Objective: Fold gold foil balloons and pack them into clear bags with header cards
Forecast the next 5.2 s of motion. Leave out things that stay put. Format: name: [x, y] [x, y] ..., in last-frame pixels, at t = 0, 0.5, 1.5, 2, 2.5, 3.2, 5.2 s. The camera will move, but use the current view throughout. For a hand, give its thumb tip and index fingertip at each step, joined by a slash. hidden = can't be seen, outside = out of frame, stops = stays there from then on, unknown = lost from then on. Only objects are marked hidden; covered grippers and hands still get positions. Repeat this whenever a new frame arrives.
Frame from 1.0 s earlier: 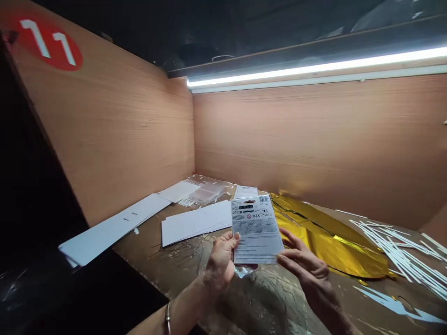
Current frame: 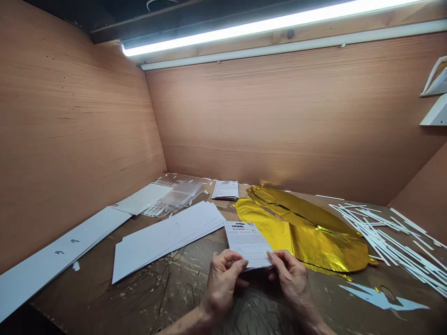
bagged balloon pack with header card: [249, 245] [250, 240] [227, 195] [226, 186] stops
gold foil balloon: [307, 242] [307, 242] [307, 242] [307, 242] [307, 242] [291, 233] [259, 264]
left hand: [248, 260]/[246, 263] [244, 259]/[234, 243] [219, 211]/[220, 210] [223, 185]/[219, 188] [311, 247]/[305, 225] [329, 257]/[320, 229] [208, 212]/[212, 213]
right hand: [269, 253]/[270, 261] [271, 255]/[276, 242] unknown

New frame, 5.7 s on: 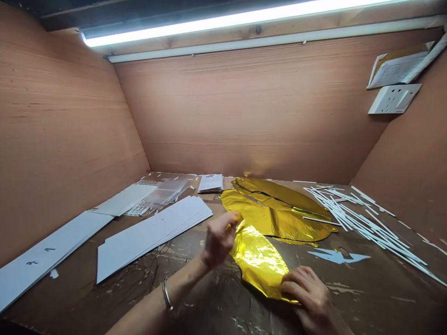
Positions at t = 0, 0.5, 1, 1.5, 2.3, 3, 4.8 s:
gold foil balloon: [260, 261] [265, 258] [248, 241] [246, 235] [250, 242] [250, 241] [243, 264]
left hand: [236, 226]/[239, 226] [271, 312]/[260, 285] [253, 271]/[249, 243] [259, 292]/[254, 243] [248, 292]/[247, 242] [238, 249]/[238, 246] [235, 246]/[238, 240]
right hand: [292, 291]/[284, 296] [297, 275]/[285, 261] [261, 240]/[265, 249] [252, 238]/[255, 240] [250, 272]/[244, 266] [264, 247]/[267, 255] unknown

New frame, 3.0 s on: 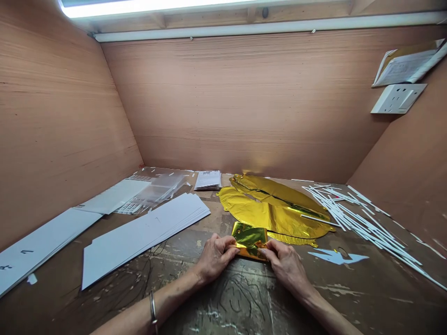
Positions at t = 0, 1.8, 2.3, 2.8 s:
gold foil balloon: [249, 241] [241, 268] hidden hidden
white printed header card: [147, 234] [147, 234] [153, 230] [196, 254]
left hand: [238, 250]/[238, 247] [236, 248]/[239, 241] [150, 260]/[150, 234] [179, 268]/[192, 258]

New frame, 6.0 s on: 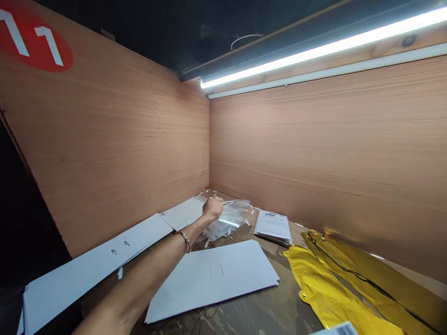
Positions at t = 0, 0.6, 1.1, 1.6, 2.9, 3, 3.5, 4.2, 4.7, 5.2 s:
clear plastic bag: [228, 218] outside outside outside outside outside outside hidden hidden hidden
left hand: [227, 204]/[225, 208] outside outside outside outside outside outside unknown

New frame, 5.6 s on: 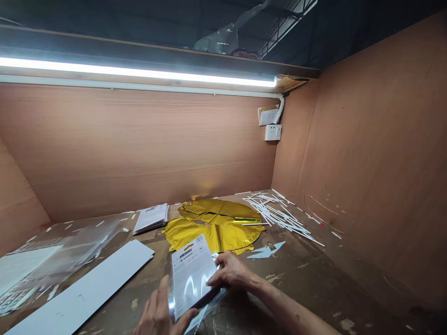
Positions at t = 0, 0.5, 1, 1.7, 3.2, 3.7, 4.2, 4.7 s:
white printed header card: [193, 274] [190, 269] [191, 270] [191, 270] [193, 263] [190, 259] [193, 264] [194, 277]
clear plastic bag: [195, 278] [190, 273] [192, 275] [192, 275] [194, 267] [192, 262] [196, 266] [196, 279]
white straw: hidden hidden [286, 227] [234, 281] [224, 281] [220, 272] [218, 260] hidden
left hand: [192, 300]/[173, 277] [200, 297]/[199, 281] [186, 307]/[198, 286] [188, 303]/[198, 291] [197, 291]/[204, 268] [205, 269]/[198, 270] [201, 273]/[199, 273] [208, 301]/[205, 291]
right hand: [207, 285]/[213, 277] [295, 228]/[294, 232] [293, 226]/[296, 232] [247, 289]/[250, 303] [237, 285]/[236, 297] [237, 278]/[231, 287] [228, 266]/[227, 272] [222, 287]/[220, 289]

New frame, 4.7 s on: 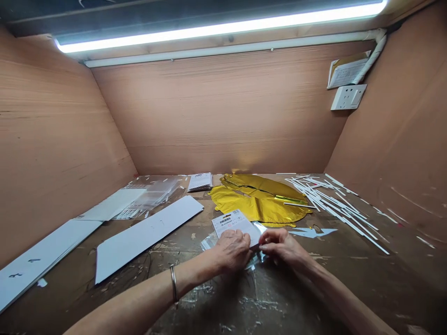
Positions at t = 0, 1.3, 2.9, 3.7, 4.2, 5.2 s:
white printed header card: [237, 231] [241, 240] [243, 219] [231, 207] [200, 177] [200, 176]
clear plastic bag: [239, 233] [242, 241] [243, 219] [231, 207] [200, 177] [200, 176]
left hand: [249, 251]/[246, 243] [248, 242]/[245, 219] [226, 232]/[206, 204] [220, 212]/[223, 211] [192, 178]/[192, 181] [266, 213]/[263, 201]

